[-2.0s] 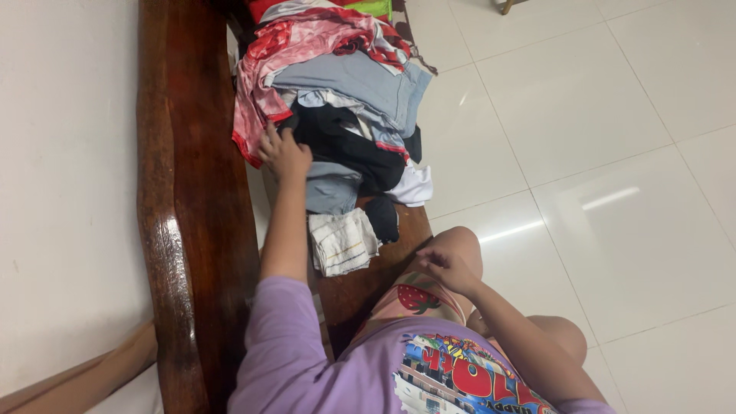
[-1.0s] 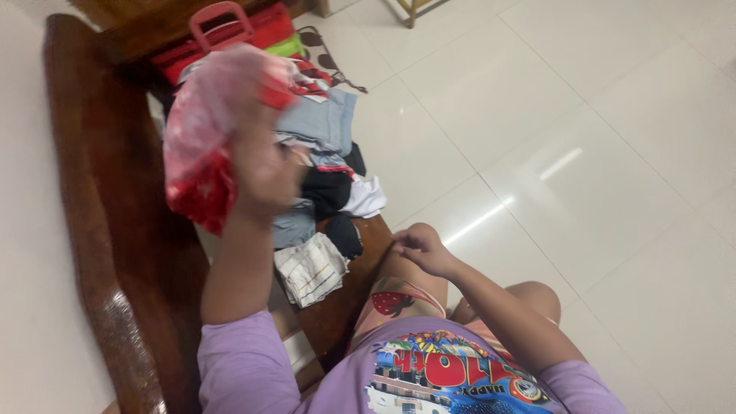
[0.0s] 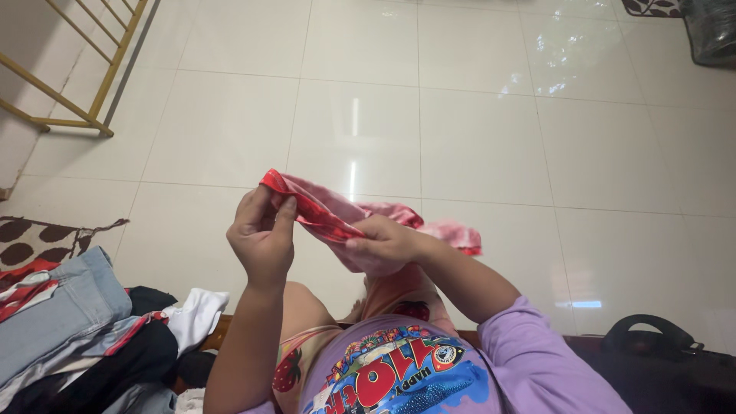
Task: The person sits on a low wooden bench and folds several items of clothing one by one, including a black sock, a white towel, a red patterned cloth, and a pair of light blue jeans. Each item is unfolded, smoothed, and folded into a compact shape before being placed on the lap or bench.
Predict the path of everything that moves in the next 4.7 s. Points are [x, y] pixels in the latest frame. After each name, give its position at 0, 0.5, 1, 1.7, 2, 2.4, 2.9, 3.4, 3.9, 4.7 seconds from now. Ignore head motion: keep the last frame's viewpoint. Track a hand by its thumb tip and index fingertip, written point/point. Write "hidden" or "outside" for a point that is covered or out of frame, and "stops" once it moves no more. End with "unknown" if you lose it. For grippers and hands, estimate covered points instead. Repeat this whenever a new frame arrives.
red tie-dye shirt: [351, 219] [323, 235] [271, 226] [244, 281] [261, 295] [271, 277] [313, 238] [297, 257] [278, 262] [250, 244]
left hand: [290, 200]/[278, 182] [254, 218]/[250, 196] [206, 268]/[196, 251] [277, 242]/[280, 229] [258, 254]/[264, 242] [304, 239]/[307, 226] [321, 260]/[320, 254] [194, 272]/[221, 266] [265, 247]/[250, 223] [306, 234]/[296, 207]
right hand: [351, 245]/[347, 248] [321, 197]/[314, 203] [270, 144]/[268, 159] [198, 266]/[204, 279] [252, 248]/[251, 260] [270, 219]/[265, 230] [332, 149]/[321, 159] [376, 175]/[379, 168] [306, 238]/[296, 235] [311, 229]/[309, 212]

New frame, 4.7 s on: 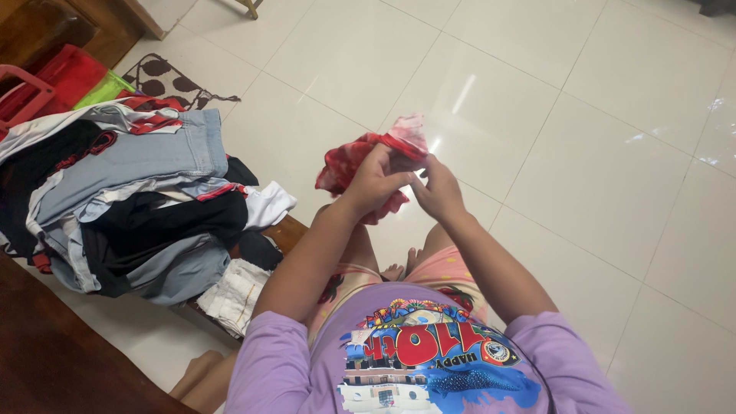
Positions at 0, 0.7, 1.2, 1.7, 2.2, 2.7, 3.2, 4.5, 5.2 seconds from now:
red tie-dye shirt: [357, 163] [428, 178] [409, 168] [424, 182] [429, 186] [414, 160] [409, 153] [407, 103] [410, 136]
left hand: [412, 179]/[416, 148] [402, 208]/[398, 167] [393, 190]/[387, 182] [385, 162]/[367, 144] [369, 153]/[419, 160] [318, 120]/[319, 117] [302, 160]/[302, 120] [223, 25]/[226, 32] outside
right hand: [409, 178]/[415, 161] [481, 119]/[459, 122] [513, 132]/[488, 122] [510, 189]/[496, 139] [497, 187]/[467, 118] [530, 101]/[534, 88] [538, 120]/[554, 71] [614, 53]/[616, 63] [654, 22]/outside

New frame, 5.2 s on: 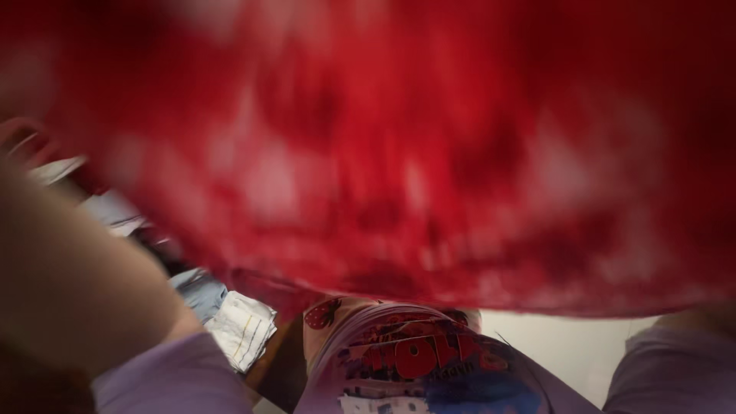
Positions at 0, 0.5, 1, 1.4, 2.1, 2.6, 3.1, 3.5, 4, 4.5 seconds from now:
red tie-dye shirt: [391, 149] [382, 197] [394, 252] [393, 245] [390, 227] [396, 234] [412, 218] [398, 247] [393, 203] [385, 136]
left hand: [202, 21]/outside [346, 195]/[326, 161] [348, 310]/[350, 277] [344, 242]/[344, 242] [294, 225]/[300, 216] [227, 280]/[256, 253] [294, 209]/[295, 205] [325, 258]/[327, 264] [270, 187]/[276, 181] [217, 138]/[212, 138]
right hand: [604, 18]/outside [433, 211]/[434, 183] [467, 302]/[455, 257] [461, 287]/[454, 265] [483, 216]/[479, 210] [611, 244]/[584, 232] [555, 158]/[526, 144] [473, 247]/[472, 255] [524, 171]/[518, 174] [548, 88]/[545, 81]

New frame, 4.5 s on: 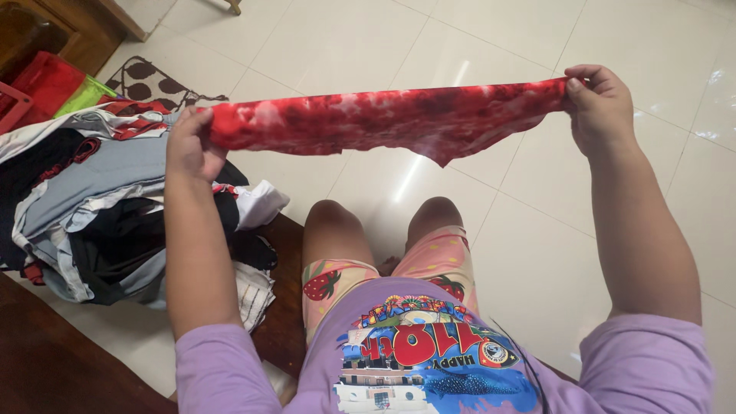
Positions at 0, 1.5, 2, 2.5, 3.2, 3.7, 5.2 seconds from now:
red tie-dye shirt: [391, 120] [383, 135] [398, 194] [394, 198] [392, 233] [396, 234] [325, 223]
left hand: [210, 110]/[204, 110] [122, 137]/[118, 139] [175, 133]/[173, 122] [257, 164]/[257, 159] [316, 232]/[296, 203] [319, 228]/[312, 228] [306, 231]/[310, 230]
right hand: [569, 78]/[567, 71] [666, 84]/[657, 97] [642, 89]/[634, 106] [535, 154]/[533, 154] [472, 245]/[478, 220] [478, 234]/[479, 235] [346, 266]/[332, 242]

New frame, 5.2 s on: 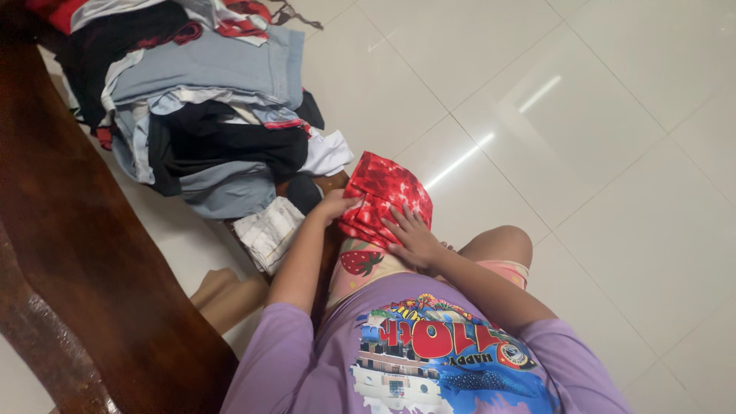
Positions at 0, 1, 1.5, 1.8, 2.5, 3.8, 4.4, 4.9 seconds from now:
red tie-dye shirt: [385, 198] [388, 194] [379, 182] [430, 199] [592, 284] hidden hidden hidden
left hand: [363, 197]/[366, 198] [362, 195]/[371, 190] [361, 192]/[369, 186] [411, 198]/[422, 188] [532, 255]/[537, 245] [522, 230]/[527, 232] [392, 109]/[390, 102] [347, 69]/[339, 46]
right hand: [390, 247]/[386, 219] [413, 190]/[421, 160] [369, 233]/[366, 200] [459, 220]/[473, 198] [605, 303]/[595, 288] [504, 301]/[524, 281] [441, 224]/[444, 199] [426, 220]/[419, 198]

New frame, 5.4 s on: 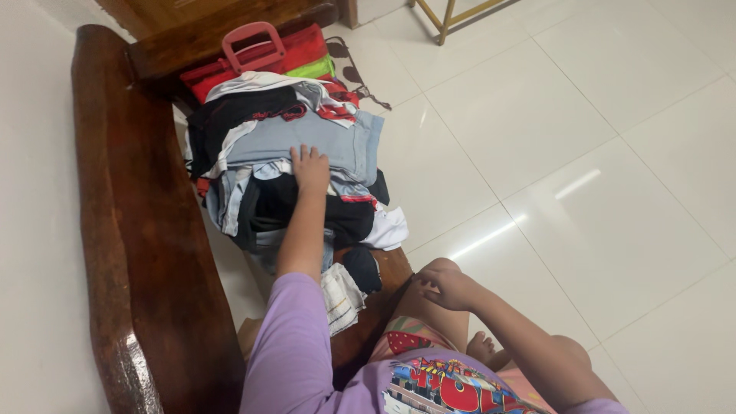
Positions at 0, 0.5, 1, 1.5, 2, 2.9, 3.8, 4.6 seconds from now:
light blue jeans: [311, 140] [295, 128] [221, 127] [184, 138] [160, 182] [297, 221] [301, 239] [237, 239]
left hand: [324, 160]/[325, 152] [257, 129]/[251, 115] [112, 100]/[99, 93] outside [45, 112]/[44, 109] [403, 234]/[398, 224] [236, 171]/[233, 185] [18, 226]/[12, 209]
right hand: [424, 293]/[415, 279] [428, 289]/[420, 276] [430, 289]/[423, 276] [428, 289]/[420, 276] [430, 286]/[422, 274] [410, 236]/[440, 201] [399, 284]/[393, 271] [384, 270]/[374, 253]

